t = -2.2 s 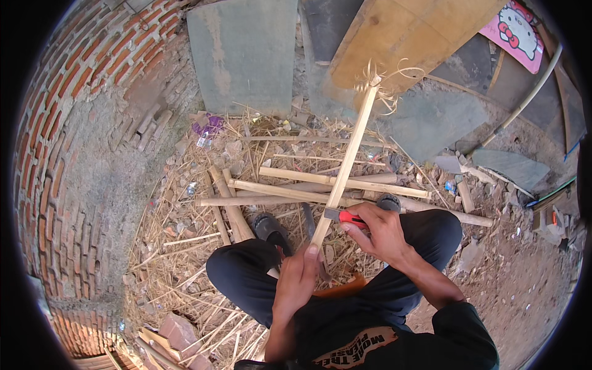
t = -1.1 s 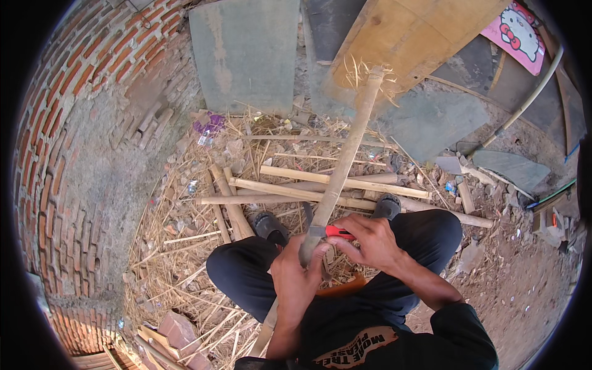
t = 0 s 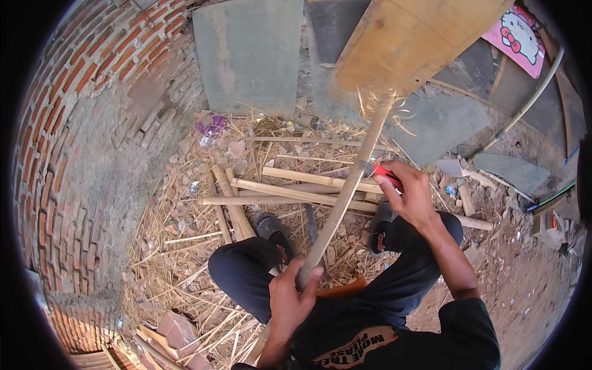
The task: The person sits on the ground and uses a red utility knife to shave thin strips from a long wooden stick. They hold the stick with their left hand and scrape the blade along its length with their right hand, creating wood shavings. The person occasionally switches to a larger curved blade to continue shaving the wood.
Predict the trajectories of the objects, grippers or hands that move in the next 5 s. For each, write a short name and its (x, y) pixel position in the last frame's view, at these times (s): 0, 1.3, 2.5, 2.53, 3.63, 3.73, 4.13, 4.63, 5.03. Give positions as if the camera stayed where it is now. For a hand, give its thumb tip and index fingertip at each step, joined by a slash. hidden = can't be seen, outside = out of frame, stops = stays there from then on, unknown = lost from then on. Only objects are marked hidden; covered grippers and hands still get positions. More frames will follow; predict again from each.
long flat bamboo strip: (340, 207) (344, 187) (339, 196) (339, 196) (268, 201) (259, 201) (251, 202) (254, 200) (257, 199)
red utility knife: (385, 173) (346, 202) (365, 180) (365, 179) (350, 174) (350, 189) (350, 248) (342, 248) (342, 248)
large dark machete: (313, 231) (313, 231) (313, 231) (313, 231) (313, 231) (313, 231) (313, 231) (313, 231) (296, 229)
left hand: (320, 267)/(312, 268) (320, 247)/(317, 253) (316, 259)/(313, 264) (315, 259)/(312, 264) (252, 257)/(260, 269) (246, 254)/(255, 267) (239, 253)/(255, 267) (239, 251)/(257, 267) (243, 250)/(258, 265)
right hand: (376, 179)/(381, 169) (337, 236)/(343, 222) (359, 190)/(364, 177) (359, 188)/(364, 175) (349, 181)/(354, 178) (347, 197)/(354, 190) (329, 251)/(335, 239) (318, 277)/(317, 270) (313, 256)/(316, 253)

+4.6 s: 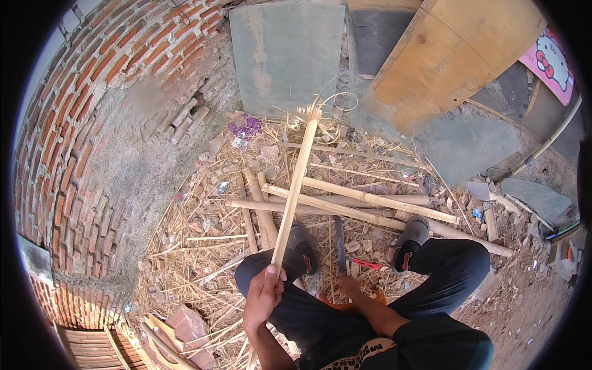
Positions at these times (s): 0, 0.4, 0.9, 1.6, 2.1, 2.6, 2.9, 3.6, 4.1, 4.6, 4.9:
long flat bamboo strip: (289, 213) (292, 212) (296, 227) (337, 239) (334, 244) (327, 240) (320, 238) (344, 248) (341, 245) (320, 248) (319, 242)
large dark machete: (340, 250) (339, 253) (400, 228) (369, 228) (362, 202) (376, 147) (364, 146) (339, 209) (329, 235) (392, 141) (380, 148)
left hand: (269, 263)/(285, 279) (274, 263)/(286, 278) (290, 255)/(285, 264) (327, 263)/(321, 272) (323, 275)/(317, 281) (304, 297)/(301, 307) (304, 290)/(305, 299) (320, 296)/(319, 303) (317, 297)/(314, 302) (297, 303)/(300, 318) (296, 293)/(304, 311)
right hand: (337, 288)/(337, 282) (336, 269)/(340, 266) (403, 256)/(392, 246) (381, 248)/(389, 234) (393, 222)/(393, 206) (400, 187)/(402, 179) (397, 194)/(397, 182) (387, 211)/(383, 200) (384, 224)/(379, 211) (412, 182)/(416, 184) (404, 185)/(409, 181)

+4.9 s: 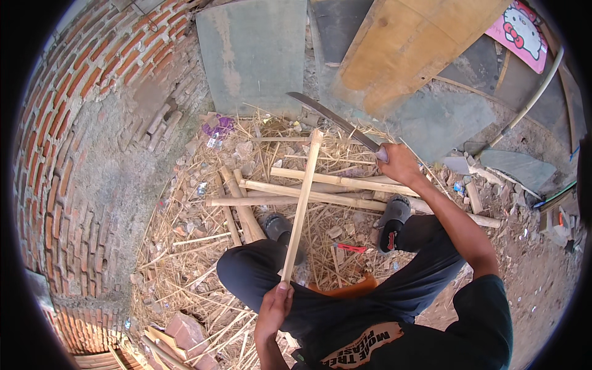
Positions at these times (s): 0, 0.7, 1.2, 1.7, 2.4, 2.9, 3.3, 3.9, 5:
long flat bamboo strip: (298, 227) (310, 216) (293, 245) (283, 216) (274, 210) (293, 202) (311, 213) (316, 225) (322, 208)
large dark machete: (344, 125) (357, 180) (365, 177) (399, 177) (389, 168) (342, 100) (305, 169) (309, 166) (290, 194)
left hand: (281, 280)/(291, 298) (294, 264)/(299, 269) (293, 246)/(291, 252) (277, 241)/(284, 250) (266, 246)/(280, 255) (281, 246)/(294, 258) (306, 263)/(298, 266) (306, 275)/(302, 279) (303, 265)/(307, 282)
right hand: (378, 163)/(383, 159) (393, 191)/(395, 187) (399, 181)/(401, 175) (410, 184)/(419, 177) (404, 178)/(412, 168) (381, 159)/(387, 155) (356, 191)/(367, 170) (370, 182)/(369, 166) (361, 197)/(357, 178)

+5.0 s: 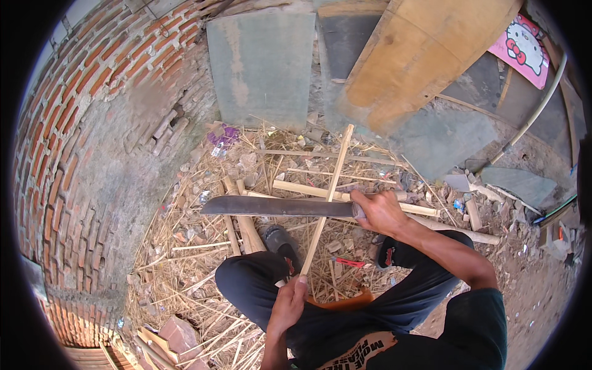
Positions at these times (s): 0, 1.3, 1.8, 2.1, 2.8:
long flat bamboo strip: (322, 222) (326, 232) (279, 233) (275, 226) (307, 229)
large dark machete: (291, 207) (291, 214) (352, 149) (334, 176) (287, 190)
left hand: (301, 276)/(304, 293) (300, 282)/(304, 305) (264, 284)/(274, 306) (261, 283)/(281, 302) (285, 284)/(302, 294)
right hand: (360, 213)/(357, 194) (365, 204)/(359, 188) (382, 178)/(385, 174) (363, 196)/(368, 190) (356, 194)/(352, 178)

